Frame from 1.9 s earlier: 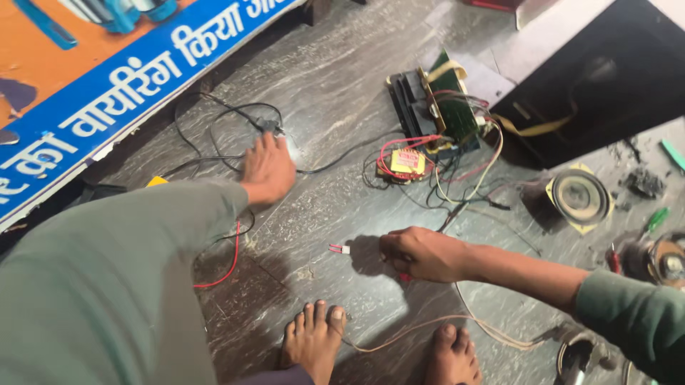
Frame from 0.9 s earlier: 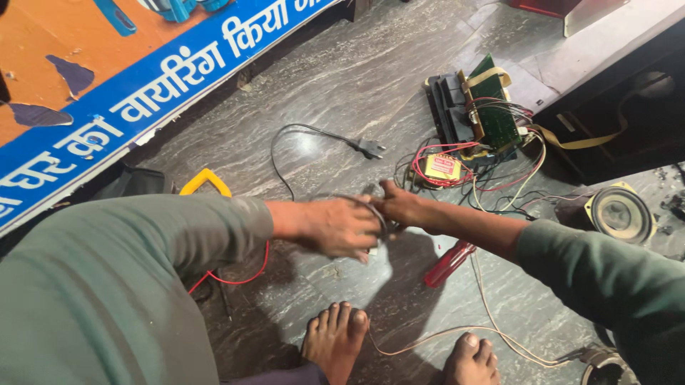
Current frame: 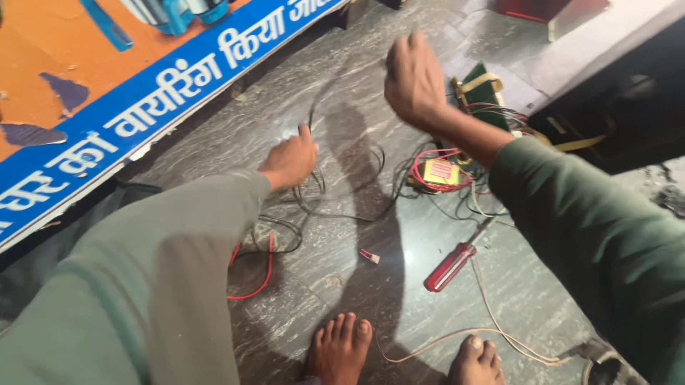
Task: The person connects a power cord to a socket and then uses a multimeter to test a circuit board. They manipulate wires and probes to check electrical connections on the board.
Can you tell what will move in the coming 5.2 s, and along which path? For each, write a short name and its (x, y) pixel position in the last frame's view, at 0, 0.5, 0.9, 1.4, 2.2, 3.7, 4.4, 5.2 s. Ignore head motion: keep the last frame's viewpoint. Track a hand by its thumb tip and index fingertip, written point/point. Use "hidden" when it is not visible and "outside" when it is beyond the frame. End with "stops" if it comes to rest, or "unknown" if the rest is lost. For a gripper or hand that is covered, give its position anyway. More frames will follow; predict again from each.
black power cord with plug: (314, 123) (344, 241) (429, 313) (481, 307) (444, 269) outside (557, 370) (547, 361)
left hand: (315, 149)/(301, 139) (318, 237)/(328, 231) (368, 323)/(380, 315) (376, 267)/(389, 263) (272, 201)/(284, 201) (572, 320)/(567, 298) (584, 271)/(579, 249) (573, 254)/(566, 234)
right hand: (396, 66)/(398, 57) (505, 265)/(522, 254) (655, 336)/(645, 319) (675, 365)/(657, 346) (455, 370)/(462, 358) (568, 350)/(556, 332) (569, 297)/(565, 276) (579, 286)/(564, 251)

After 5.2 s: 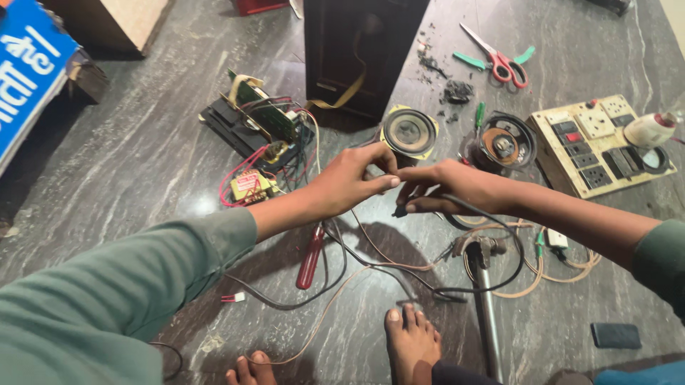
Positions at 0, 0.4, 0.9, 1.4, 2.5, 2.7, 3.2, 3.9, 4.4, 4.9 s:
black power cord with plug: (428, 284) (434, 278) (447, 266) (437, 269) (445, 259) (431, 264) (444, 261) (438, 255) (387, 252) (387, 252)
left hand: (395, 186)/(386, 172) (385, 263)/(381, 227) (402, 270)/(405, 263) (389, 281)/(392, 278) (397, 277)/(400, 269) (414, 284)/(420, 253) (441, 288)/(444, 247) (451, 296)/(444, 244) (361, 351)/(350, 344) (195, 125)/(198, 145)
right hand: (412, 209)/(393, 186) (531, 199)/(532, 194) (626, 179)/(617, 180) (601, 176)/(609, 174) (604, 176)/(609, 174) (600, 174)/(604, 175) (594, 180)/(597, 180) (584, 194)/(595, 174) (398, 313)/(403, 297) (387, 256)/(387, 249)

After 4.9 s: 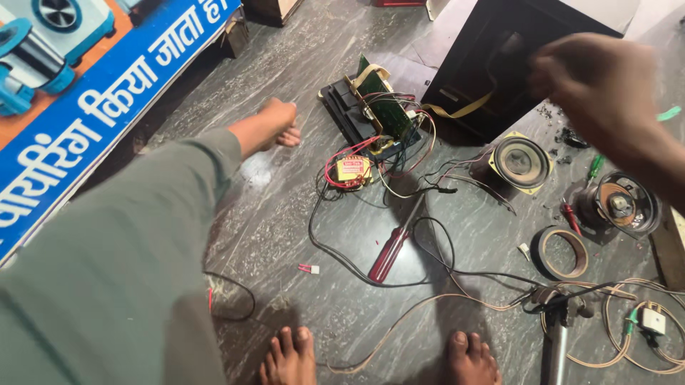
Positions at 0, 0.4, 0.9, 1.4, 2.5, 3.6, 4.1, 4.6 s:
left hand: (299, 101)/(295, 119) (331, 106)/(333, 136) (360, 108)/(359, 123) (360, 123)/(360, 128) (363, 131)/(370, 131) (356, 149)/(358, 154) (346, 153)/(344, 156) (343, 150)/(342, 154)
right hand: (445, 280)/(446, 274) (524, 114)/(521, 116) (561, 112)/(556, 114) (563, 109)/(559, 110) (583, 129)/(579, 117) (595, 143)/(590, 128) (538, 229)/(523, 223) (544, 232)/(533, 225)

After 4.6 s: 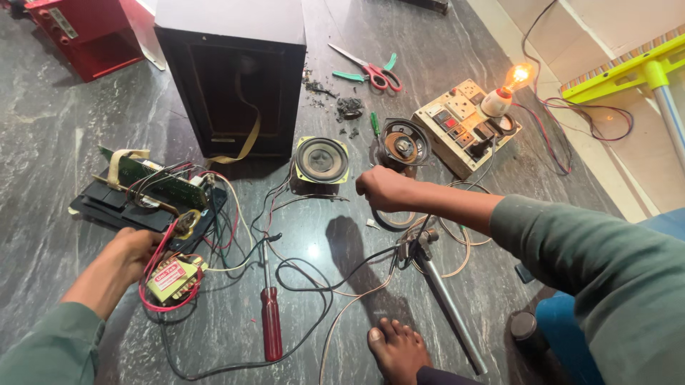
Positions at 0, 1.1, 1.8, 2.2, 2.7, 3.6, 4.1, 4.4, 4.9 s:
left hand: (164, 234)/(167, 238) (60, 254)/(49, 230) (143, 170)/(137, 226) (135, 167)/(145, 195) (124, 214)/(120, 266) (99, 195)/(105, 231) (81, 180)/(88, 237) (77, 174)/(86, 232) (222, 172)/(239, 216)
right hand: (372, 193)/(363, 192) (337, 36)/(337, 97) (220, 112)/(253, 177) (209, 118)/(251, 174) (218, 240)/(270, 261) (241, 144)/(272, 199) (236, 120)/(266, 159) (242, 117)/(251, 142) (277, 147)/(296, 167)

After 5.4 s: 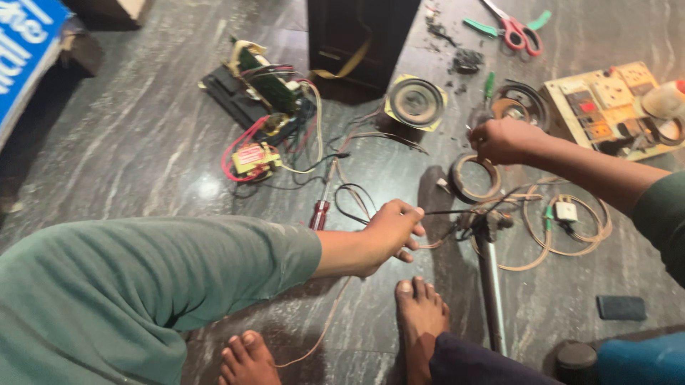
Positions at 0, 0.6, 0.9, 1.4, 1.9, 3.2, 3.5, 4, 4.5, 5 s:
clamp multimeter with yellow jaws: hidden hidden outside outside outside (139, 158) (145, 154) (139, 153) (134, 154) (128, 156)
black test probe with lead: hidden hidden (132, 316) (132, 316) (132, 316) (140, 314) (164, 256) stops
red test probe with lead: (90, 358) (90, 358) (90, 358) (90, 358) (90, 358) (129, 214) (190, 207) (217, 206) stops
left hand: (420, 212)/(417, 219) (423, 277)/(399, 269) (356, 288)/(338, 288) (200, 304)/(178, 296) (133, 314)/(52, 353) (163, 169)/(116, 161) (176, 205)/(160, 205) (181, 178)/(128, 174) (192, 177)/(139, 182) (190, 180)/(138, 179)
right hand: (472, 147)/(474, 147) (482, 210)/(481, 200) (393, 227)/(400, 217) (234, 271)/(230, 268) (222, 268)/(211, 262) (168, 186)/(167, 188) (208, 207)/(231, 213) (127, 145)/(153, 152) (138, 162)/(154, 152) (141, 163)/(140, 158)

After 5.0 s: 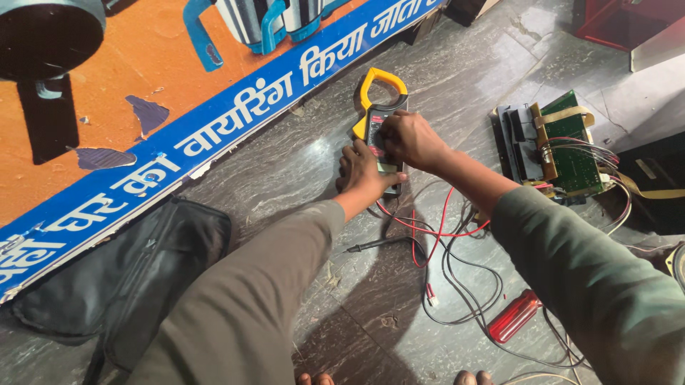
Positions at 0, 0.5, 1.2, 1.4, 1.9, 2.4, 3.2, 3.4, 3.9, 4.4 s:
black test probe with lead: (371, 245) (371, 245) (371, 245) (371, 245) (373, 239) (345, 229) (339, 115) (366, 75) (394, 84) (484, 122)
red test probe with lead: (433, 232) (433, 232) (417, 231) (416, 216) (420, 211) (431, 216) (537, 67) (536, 161) (460, 358) (594, 309)
left hand: (405, 180)/(364, 148) (401, 178)/(363, 150) (352, 251)/(368, 215) (344, 239)/(369, 213) (343, 258)/(362, 253) (334, 244)/(345, 237) (346, 69)/(343, 98) (381, 68)/(372, 87) (399, 89)/(392, 87) (475, 125)/(476, 113)
right hand: (386, 143)/(386, 137) (389, 143)/(385, 132) (416, 231)/(417, 222) (408, 247)/(422, 234) (415, 222)/(412, 217) (419, 179)/(411, 175) (543, 51)/(535, 54) (533, 145)/(525, 146) (482, 370)/(471, 362) (604, 329)/(601, 332)

